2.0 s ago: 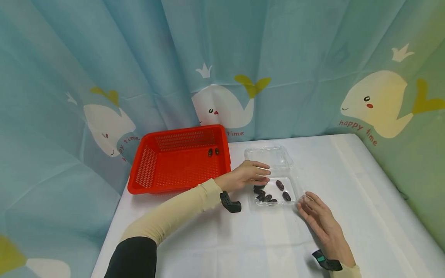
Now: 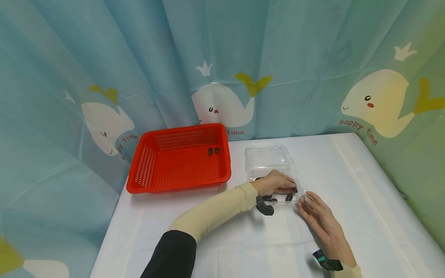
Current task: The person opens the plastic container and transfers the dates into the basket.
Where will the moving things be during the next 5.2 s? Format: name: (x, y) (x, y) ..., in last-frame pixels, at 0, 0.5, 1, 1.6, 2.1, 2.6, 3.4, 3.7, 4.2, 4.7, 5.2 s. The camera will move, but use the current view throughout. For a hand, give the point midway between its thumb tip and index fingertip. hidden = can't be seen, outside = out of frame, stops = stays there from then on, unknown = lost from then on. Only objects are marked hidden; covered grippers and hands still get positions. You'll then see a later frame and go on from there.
dark reddish-brown date: (294, 188) (296, 188) (292, 172) (272, 147) (242, 132) (216, 134) (202, 149) (203, 151) stops
left hand: (296, 186) (299, 184) (295, 167) (273, 141) (241, 128) (216, 129) (202, 144) (202, 146) (203, 149) (203, 150) (206, 143)

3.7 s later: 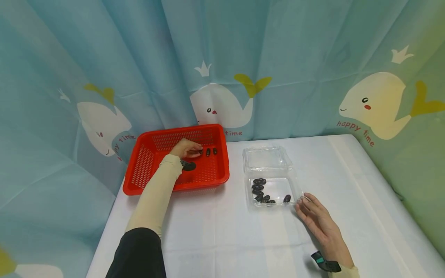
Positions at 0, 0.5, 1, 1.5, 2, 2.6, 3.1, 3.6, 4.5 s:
left hand: (200, 147) (201, 150) (201, 150) (204, 144) (214, 144) (228, 158) (251, 177) (262, 190) (268, 198)

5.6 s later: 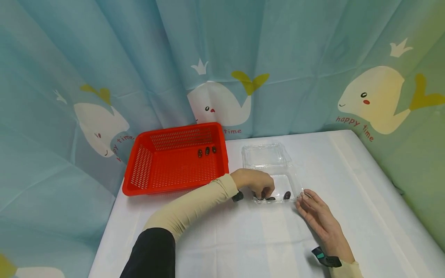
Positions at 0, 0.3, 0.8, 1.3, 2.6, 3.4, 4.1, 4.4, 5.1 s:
dark oval date: (264, 195) (262, 195) (262, 193) (261, 181) (206, 144) (188, 152) (192, 154) stops
left hand: (262, 200) (258, 198) (261, 196) (260, 184) (203, 143) (186, 152) (189, 155) (189, 155) (188, 152)

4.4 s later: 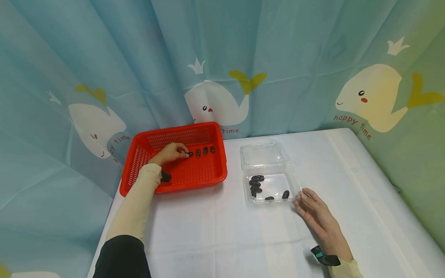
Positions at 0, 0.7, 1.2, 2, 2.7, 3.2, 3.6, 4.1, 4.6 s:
left hand: (187, 156) (186, 152) (185, 137) (208, 144) (245, 171) (258, 181) (267, 189) (270, 195) (271, 198)

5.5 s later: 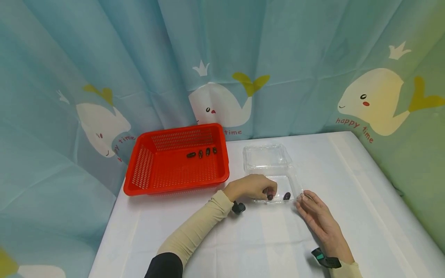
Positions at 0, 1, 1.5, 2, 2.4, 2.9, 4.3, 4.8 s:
dark oval date: (270, 197) (268, 188) (255, 172) (231, 155) (210, 150) (186, 151) (178, 156) (179, 157)
left hand: (269, 199) (269, 190) (256, 173) (230, 154) (209, 150) (184, 148) (177, 155) (179, 156)

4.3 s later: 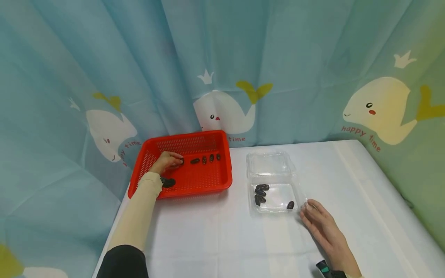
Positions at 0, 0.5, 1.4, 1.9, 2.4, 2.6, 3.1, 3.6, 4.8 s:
left hand: (181, 160) (183, 161) (182, 153) (188, 145) (203, 152) (207, 156) (226, 176) (250, 191) (257, 198)

